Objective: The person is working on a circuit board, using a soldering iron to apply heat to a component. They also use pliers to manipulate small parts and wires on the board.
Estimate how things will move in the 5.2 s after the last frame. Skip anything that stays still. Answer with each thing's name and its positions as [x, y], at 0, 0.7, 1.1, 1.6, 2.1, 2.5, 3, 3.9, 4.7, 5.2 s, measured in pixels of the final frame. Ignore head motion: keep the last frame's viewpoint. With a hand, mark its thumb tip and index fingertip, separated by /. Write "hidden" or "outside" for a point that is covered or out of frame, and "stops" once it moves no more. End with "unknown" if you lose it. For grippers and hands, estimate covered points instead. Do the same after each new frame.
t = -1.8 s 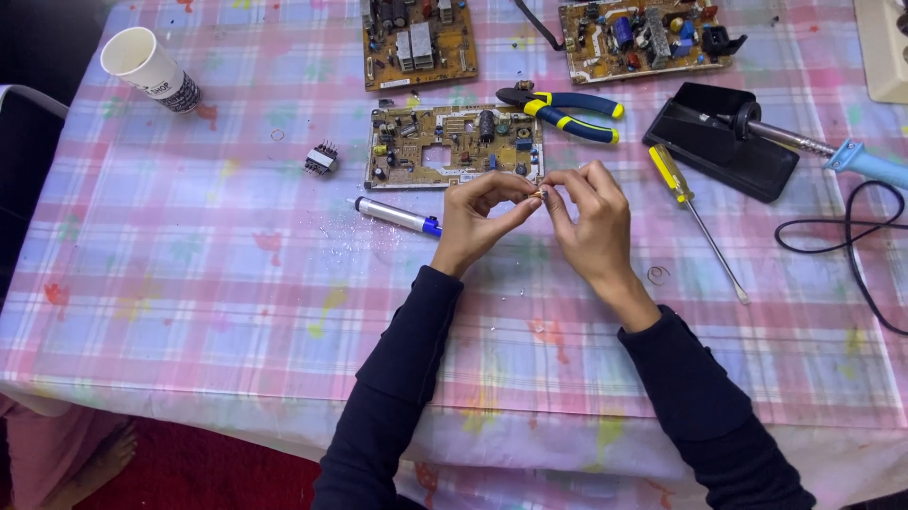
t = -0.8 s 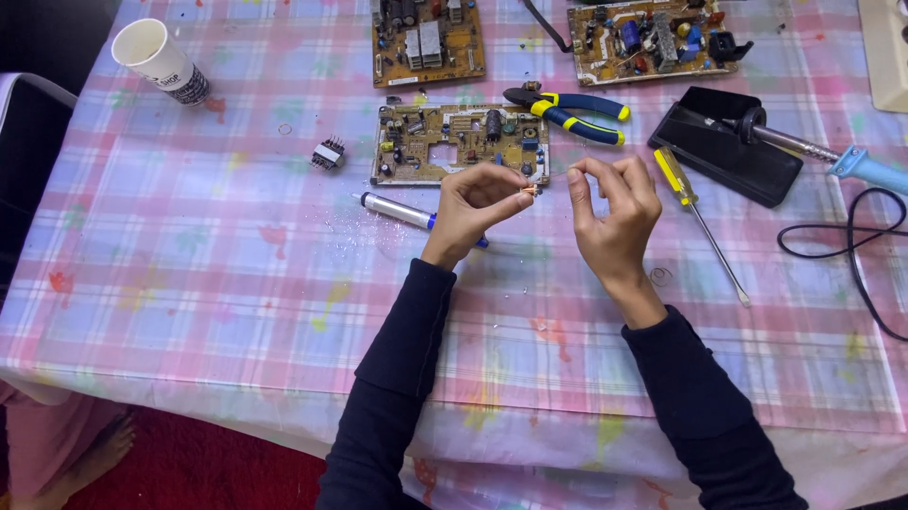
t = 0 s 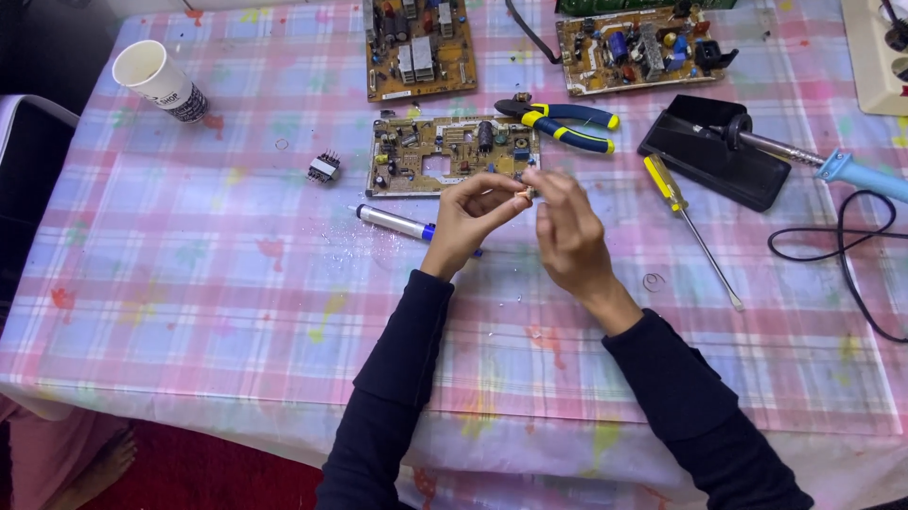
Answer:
right hand: [542, 200]/[524, 173] [547, 189]/[546, 187] [544, 191]/[544, 189] [548, 201]/[543, 198] [549, 199]/[542, 198] [570, 189]/[565, 190] [562, 190]/[562, 189] [538, 195]/[531, 195] [538, 185]/[536, 188] [541, 190]/[541, 191]

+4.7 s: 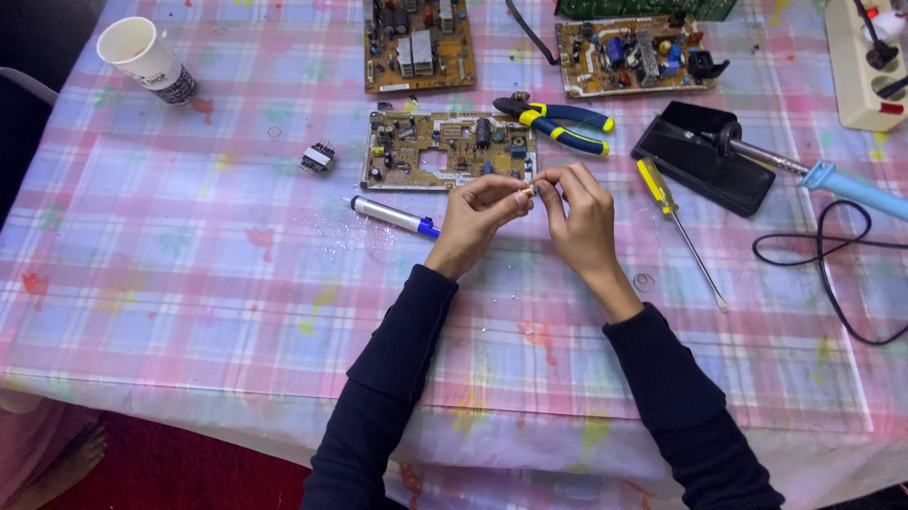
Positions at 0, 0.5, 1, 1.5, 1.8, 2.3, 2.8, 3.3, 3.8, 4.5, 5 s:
small copper wire coil inductor: [531, 190] [531, 189] [528, 192] [534, 195] [529, 195] [545, 210] [547, 212] [519, 181] [520, 182] [524, 195] [507, 172]
left hand: [528, 199]/[525, 183] [528, 199]/[521, 180] [536, 205]/[526, 171] [539, 206]/[529, 164] [544, 211]/[533, 179] [547, 217]/[548, 199] [548, 214]/[555, 208] [518, 184]/[513, 170] [523, 189]/[516, 173] [526, 202]/[522, 195] [506, 176]/[502, 167]
right hand: [537, 183]/[535, 186] [540, 188]/[540, 189] [542, 186]/[543, 186] [557, 175]/[558, 178] [558, 176]/[559, 180] [566, 173]/[568, 176] [572, 165]/[578, 170] [566, 175]/[569, 177] [561, 183]/[562, 171] [556, 179]/[563, 185] [570, 177]/[574, 181]

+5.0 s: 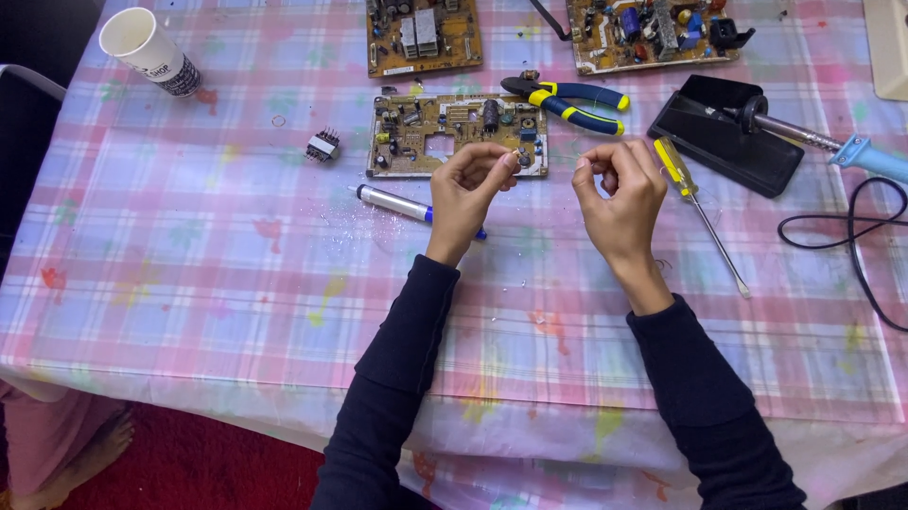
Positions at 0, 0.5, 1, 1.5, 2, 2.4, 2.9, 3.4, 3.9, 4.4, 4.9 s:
small copper wire coil inductor: [516, 154] [535, 169] [537, 182] [535, 183] [548, 177] [523, 163] [530, 166] [509, 152] [506, 151] [539, 182] [546, 197]
left hand: [515, 159]/[511, 150] [532, 175]/[529, 158] [539, 188]/[537, 172] [539, 191]/[537, 179] [542, 181]/[549, 176] [523, 168]/[522, 159] [529, 167]/[528, 156] [501, 156]/[509, 149] [505, 156]/[508, 146] [535, 187]/[537, 173] [543, 201]/[542, 189]
right hand: [583, 159]/[587, 163] [554, 167]/[552, 146] [548, 173]/[552, 176] [541, 178]/[543, 183] [569, 159]/[572, 161] [571, 160]/[572, 163] [563, 167]/[573, 129] [539, 180]/[529, 169] [531, 186]/[532, 173] [565, 163]/[559, 163] [580, 161]/[575, 163]

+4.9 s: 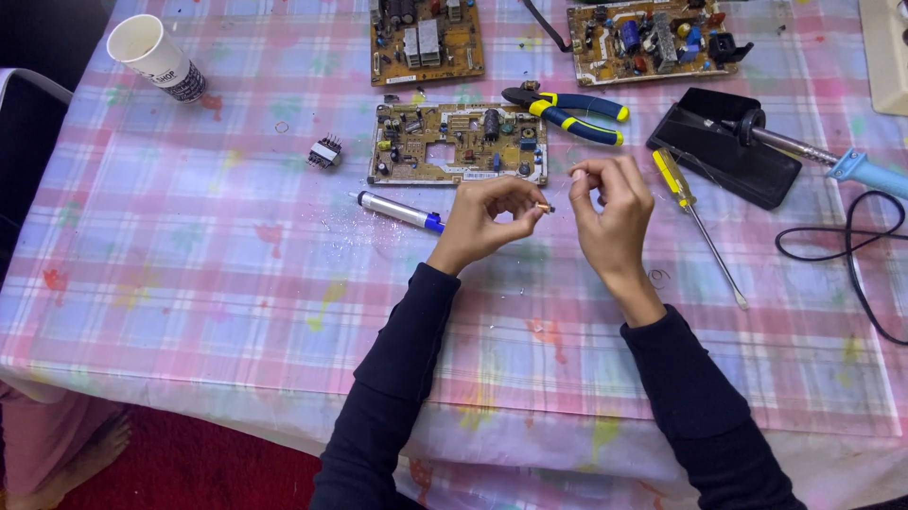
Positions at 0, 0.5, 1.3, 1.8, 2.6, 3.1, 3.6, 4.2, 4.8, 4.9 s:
small copper wire coil inductor: [545, 207] [520, 178] [515, 168] [537, 193] [536, 208] [505, 166] [518, 171] [509, 167] [503, 162] [522, 171]
left hand: [542, 210]/[541, 198] [518, 182]/[518, 171] [513, 171]/[511, 163] [532, 193]/[536, 182] [536, 214]/[533, 202] [506, 169]/[502, 162] [519, 173]/[514, 164] [508, 168]/[501, 159] [503, 167]/[501, 153] [517, 175]/[516, 161]
right hand: [579, 171]/[574, 173] [566, 181]/[558, 183] [577, 174]/[570, 168] [542, 186]/[538, 184] [573, 179]/[568, 181] [563, 186]/[559, 189] [558, 181]/[555, 156] [534, 212]/[538, 202] [525, 201]/[533, 166] [527, 200]/[531, 167]

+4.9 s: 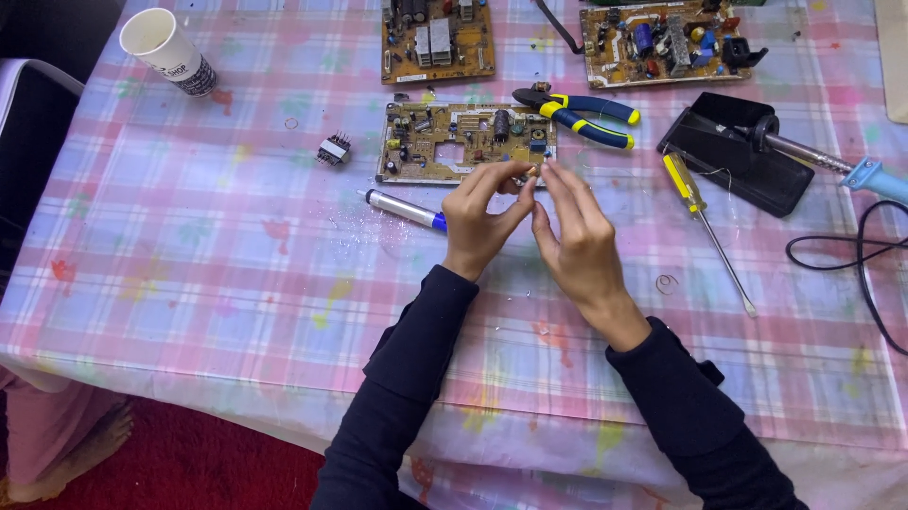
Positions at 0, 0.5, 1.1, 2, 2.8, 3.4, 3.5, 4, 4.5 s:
small copper wire coil inductor: [533, 171] [537, 194] [519, 171] [500, 159] [542, 175] [545, 186] stops
left hand: [528, 175]/[528, 161] [539, 196]/[538, 182] [522, 176]/[523, 168] [501, 159]/[498, 151] [541, 179]/[541, 161] [544, 192]/[544, 179] [541, 190]/[542, 177] [542, 189]/[548, 178] [543, 187]/[550, 178]
right hand: [538, 201]/[543, 168] [554, 182]/[556, 179] [545, 198]/[546, 194] [555, 203]/[555, 204] [553, 180]/[553, 170] [571, 175]/[569, 154] [565, 181]/[562, 160] [561, 183]/[551, 174] [579, 170]/[578, 158]

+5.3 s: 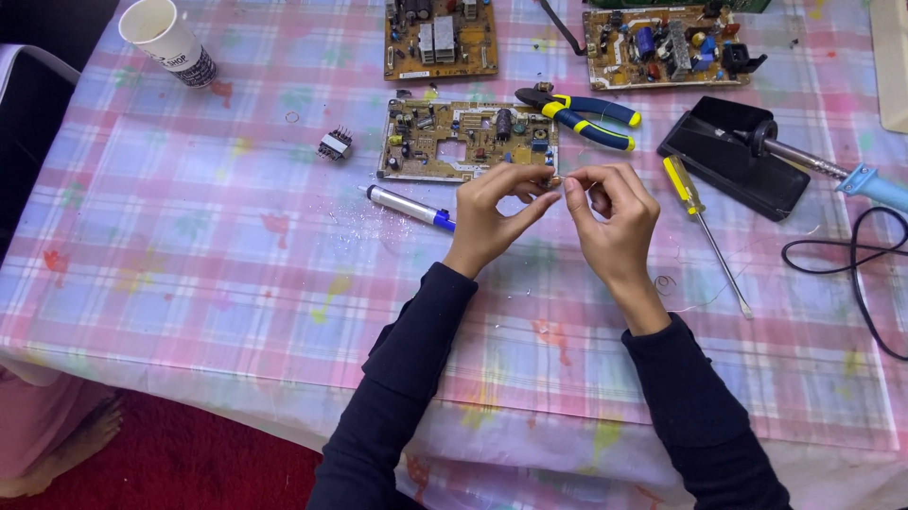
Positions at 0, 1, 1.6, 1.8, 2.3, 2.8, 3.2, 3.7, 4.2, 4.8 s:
small copper wire coil inductor: [556, 183] [550, 187] [546, 187] [556, 213] [511, 157] [534, 169] [547, 183] [514, 159] [524, 165] [530, 167]
left hand: [552, 187]/[554, 169] [544, 188]/[552, 182] [543, 192]/[546, 177] [557, 214]/[557, 203] [514, 161]/[511, 148] [535, 177]/[530, 157] [547, 188]/[544, 167] [516, 165]/[512, 148] [525, 170]/[521, 153] [528, 171]/[522, 154]
right hand: [571, 176]/[573, 178] [557, 186]/[556, 187] [565, 181]/[570, 184] [582, 178]/[583, 181] [560, 191]/[561, 193] [560, 189]/[558, 187] [579, 198]/[570, 200] [579, 191]/[568, 166] [560, 185]/[561, 178] [587, 171]/[586, 171]

